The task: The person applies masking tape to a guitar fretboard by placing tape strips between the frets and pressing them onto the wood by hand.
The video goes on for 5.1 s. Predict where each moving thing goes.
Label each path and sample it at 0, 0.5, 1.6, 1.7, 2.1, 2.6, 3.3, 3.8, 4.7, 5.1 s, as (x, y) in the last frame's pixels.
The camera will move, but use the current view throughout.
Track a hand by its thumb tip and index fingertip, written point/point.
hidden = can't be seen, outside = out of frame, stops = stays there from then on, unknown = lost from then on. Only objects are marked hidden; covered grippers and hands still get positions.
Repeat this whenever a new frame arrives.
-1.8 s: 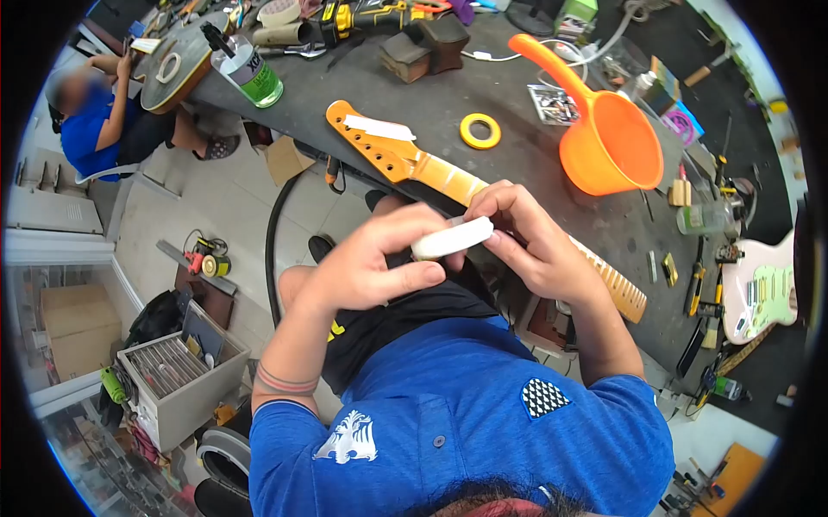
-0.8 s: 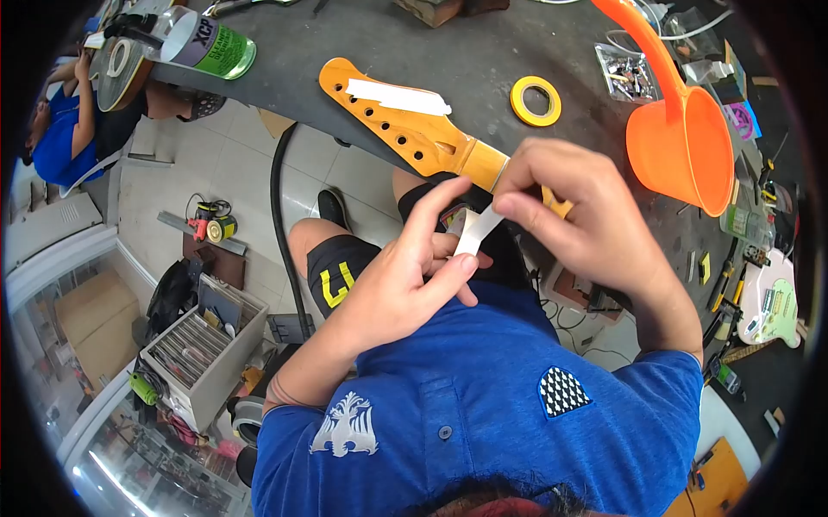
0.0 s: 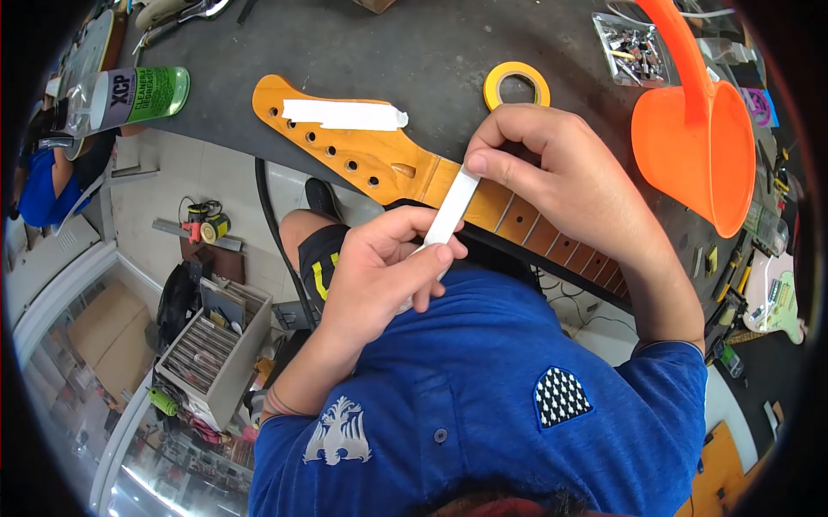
white masking tape roll: (417, 278) (420, 288) (426, 286) (425, 287) (425, 290) (424, 282) (428, 280) (419, 266) (413, 326) (417, 298)
left hand: (445, 247)/(455, 230) (443, 239)/(453, 236) (447, 239)/(447, 244) (447, 240)/(447, 244) (447, 241)/(449, 245) (450, 231)/(453, 233) (448, 230)/(455, 231) (445, 234)/(436, 240) (434, 333)/(441, 300) (431, 246)/(438, 252)
right hand: (473, 160)/(483, 161) (466, 167)/(471, 164) (470, 167)/(478, 165) (470, 167)/(480, 165) (468, 165)/(470, 162) (464, 170)/(471, 169) (440, 234)/(442, 188) (446, 230)/(441, 180) (419, 311)/(428, 294) (445, 200)/(458, 189)

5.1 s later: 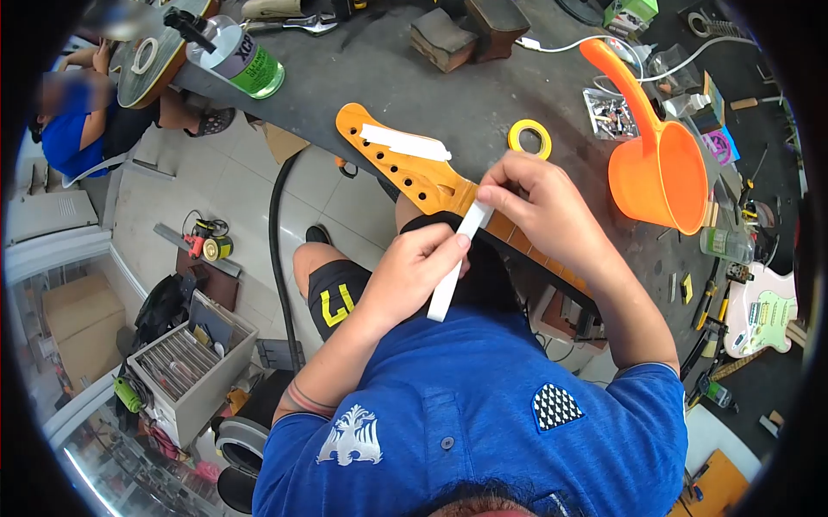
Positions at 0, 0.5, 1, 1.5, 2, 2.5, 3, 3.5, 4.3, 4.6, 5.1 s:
white masking tape roll: (444, 290) (450, 275) (449, 274) (450, 270) (445, 284) (440, 299) (440, 276) (443, 271) (449, 273) (448, 278) (416, 281)
left hand: (463, 241)/(464, 255) (464, 229)/(474, 238) (462, 226)/(471, 238) (462, 225)/(468, 228) (446, 239)/(439, 242) (451, 299)/(464, 263) (455, 231)/(465, 242) (453, 224)/(464, 231) (456, 232)/(448, 238) (447, 242)/(439, 244) (412, 243)/(417, 247)
right hand: (485, 193)/(491, 192) (478, 177)/(484, 181) (479, 179)/(484, 179) (469, 217)/(489, 196) (463, 218)/(487, 197) (451, 294)/(462, 263) (473, 183)/(484, 181) (471, 181)/(481, 178) (462, 224)/(461, 188) (456, 219)/(463, 204) (463, 233)/(448, 206)

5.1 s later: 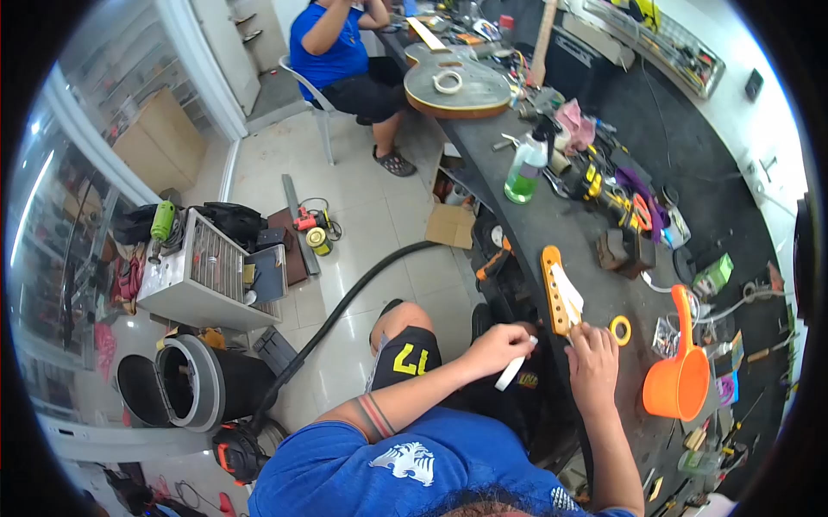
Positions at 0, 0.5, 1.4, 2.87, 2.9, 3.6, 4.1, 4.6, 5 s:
white masking tape roll: (512, 370) (543, 381) (560, 386) (555, 387) (555, 387) (554, 387) (551, 386) stops
left hand: (532, 344)/(528, 350) (545, 395)/(569, 378) (577, 367)/(572, 369) (574, 363)/(571, 371) (574, 363)/(571, 371) (574, 364)/(572, 372) (574, 363)/(569, 366) stops
right hand: (569, 352)/(576, 330) (556, 391)/(558, 378) (606, 343)/(605, 349) (599, 344)/(597, 351) (599, 344)/(597, 351) (597, 346)/(599, 354) (598, 350)/(604, 350) (595, 352)/(596, 354) (595, 352)/(595, 357)

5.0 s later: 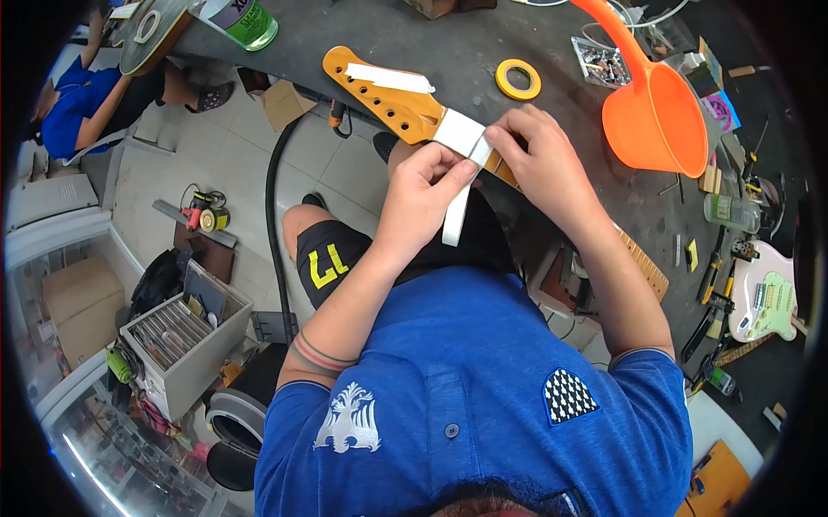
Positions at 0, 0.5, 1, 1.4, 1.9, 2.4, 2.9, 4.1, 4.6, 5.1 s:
white masking tape roll: (454, 216) (457, 219) (443, 230) (430, 240) (484, 242) (469, 225) (472, 226) (469, 227) stops
left hand: (472, 164)/(470, 167) (471, 170)/(470, 170) (463, 183)/(450, 181) (447, 208)/(452, 190) (493, 248)/(517, 195) (487, 183)/(493, 187) (486, 183)/(491, 188) (484, 185)/(488, 189) (485, 183)/(485, 189) (487, 176)/(488, 184)
right hand: (491, 134)/(500, 137) (476, 169)/(487, 141) (478, 165)/(491, 154) (476, 178)/(480, 142) (502, 227)/(513, 221) (506, 132)/(509, 139) (508, 130)/(511, 137) (507, 133)/(512, 136) (504, 136)/(510, 139) (499, 139)/(509, 146)

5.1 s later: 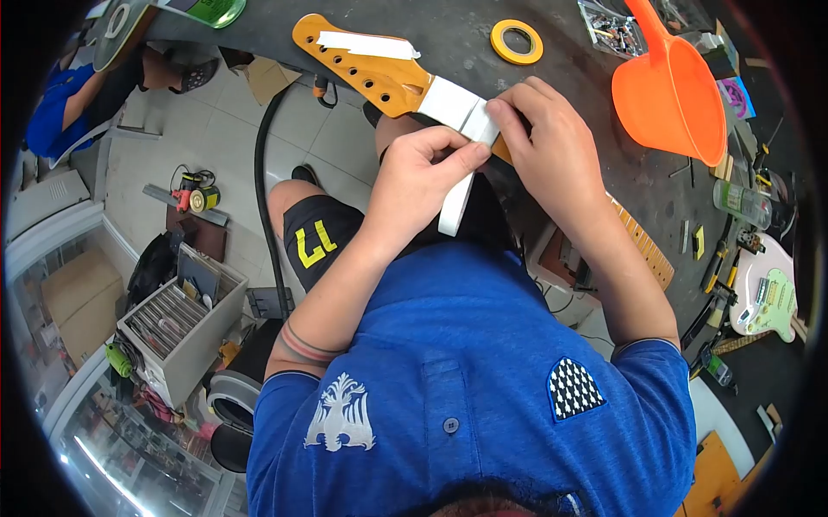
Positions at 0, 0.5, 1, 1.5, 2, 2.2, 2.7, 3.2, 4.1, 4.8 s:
white masking tape roll: (454, 206) (456, 207) (454, 217) (438, 249) (486, 219) (473, 237) (480, 220) stops
left hand: (481, 149)/(482, 158) (480, 155)/(484, 157) (462, 164)/(449, 167) (460, 228)/(463, 192) (513, 237)/(511, 163) (490, 193)/(486, 196) (495, 164)/(497, 174) stops
right hand: (494, 108)/(506, 116) (485, 153)/(495, 123) (482, 146)/(500, 139) (472, 229)/(484, 169) (529, 167)/(537, 170) (531, 121)/(534, 123) (523, 105)/(532, 115) (519, 106)/(524, 116) stops

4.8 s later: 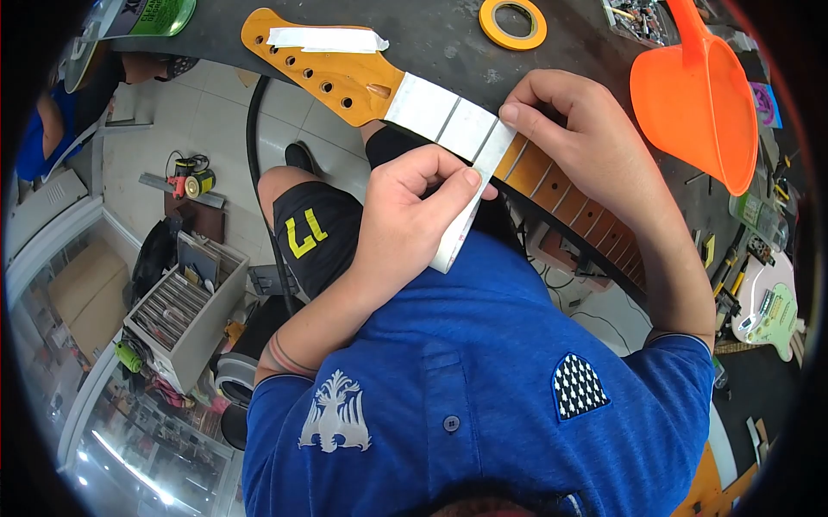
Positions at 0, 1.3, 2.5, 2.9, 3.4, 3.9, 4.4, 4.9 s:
white masking tape roll: (454, 239) (451, 238) (455, 230) (456, 227) (427, 243) (480, 286) (464, 258) (465, 242)
left hand: (473, 174)/(479, 185) (476, 169)/(479, 177) (478, 173)/(479, 169) (475, 174)/(469, 169) (452, 189)/(441, 180) (484, 281)/(524, 246) (488, 208)/(491, 205) (491, 183)/(490, 188)
right hand: (507, 109)/(514, 113) (506, 115)/(518, 113) (521, 154)/(509, 135) (486, 174)/(503, 125) (482, 157)/(502, 142) (499, 277)/(508, 258) (530, 134)/(528, 127) (522, 119)/(529, 118)

